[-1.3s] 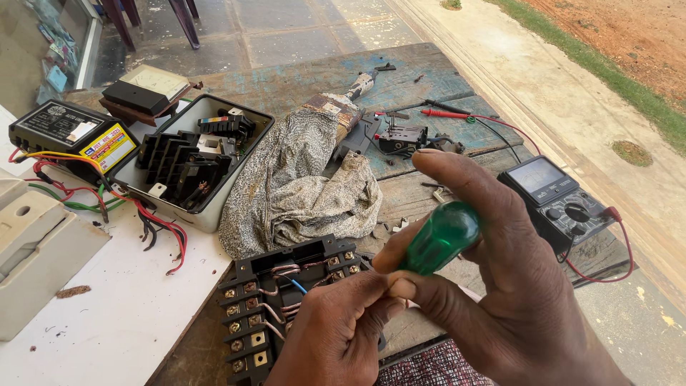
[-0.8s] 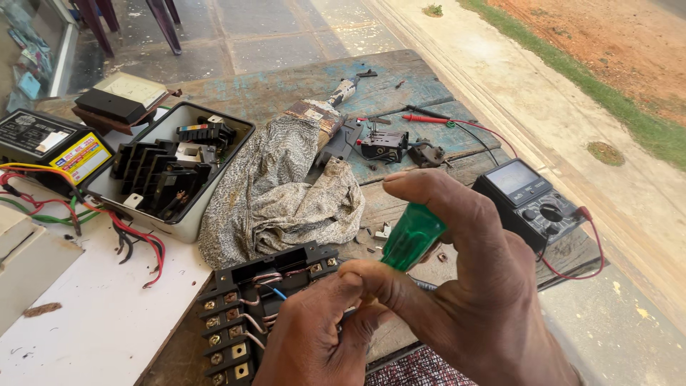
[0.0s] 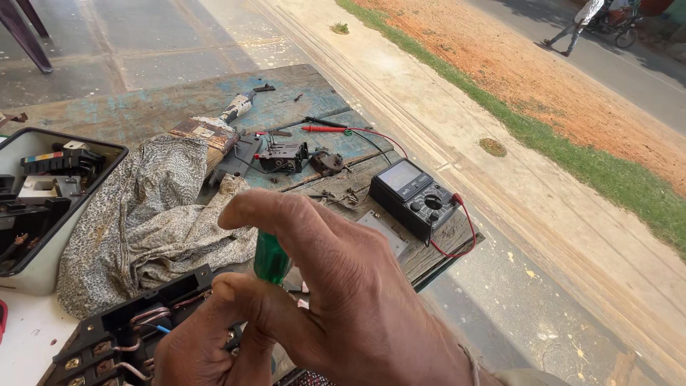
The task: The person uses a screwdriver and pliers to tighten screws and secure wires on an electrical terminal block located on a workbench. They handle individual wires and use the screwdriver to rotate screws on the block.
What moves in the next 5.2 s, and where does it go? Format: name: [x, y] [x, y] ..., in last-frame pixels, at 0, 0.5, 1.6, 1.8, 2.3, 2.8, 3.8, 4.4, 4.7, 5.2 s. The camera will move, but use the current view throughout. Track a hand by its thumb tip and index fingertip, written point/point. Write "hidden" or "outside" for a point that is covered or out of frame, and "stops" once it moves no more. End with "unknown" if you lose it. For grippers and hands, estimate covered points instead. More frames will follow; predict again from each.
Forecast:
green-handled screwdriver: [270, 270] [264, 273] [262, 288] [240, 293] [234, 292] [228, 314] [164, 339] [149, 366] [197, 335] [159, 373]
left hand: [267, 302]/[275, 286] [268, 301]/[270, 263] [270, 307]/[271, 270] [264, 307]/[271, 284] [268, 308]/[273, 281] outside/[249, 263] outside/[240, 285] outside/[243, 276] outside/[245, 293] outside/[244, 285]
right hand: [248, 290]/[243, 220] [245, 293]/[235, 212] [175, 294]/[199, 207] [197, 294]/[177, 203] [233, 314]/[197, 247] [203, 264]/[234, 310] [76, 280]/[191, 318] [74, 305]/[201, 330] [149, 222]/[239, 290] [98, 304]/[222, 319]

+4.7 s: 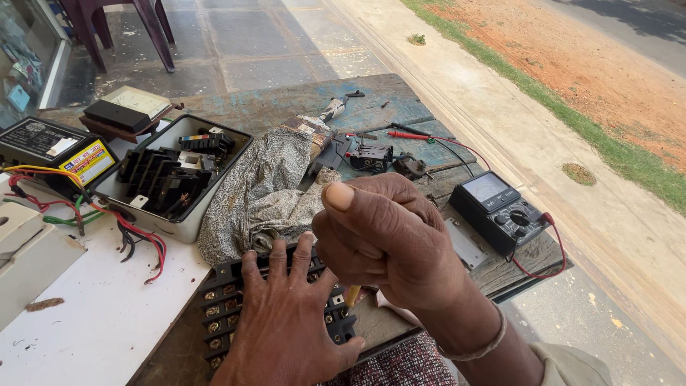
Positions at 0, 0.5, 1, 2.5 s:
green-handled screwdriver: [362, 266] [359, 277] [366, 268] [355, 278]
left hand: [354, 350]/[334, 267] [357, 350]/[335, 260] [361, 349]/[339, 246] [359, 350]/[344, 252]
right hand: [343, 183]/[387, 242] [345, 222]/[387, 255] [364, 185]/[388, 245] [324, 195]/[364, 248]

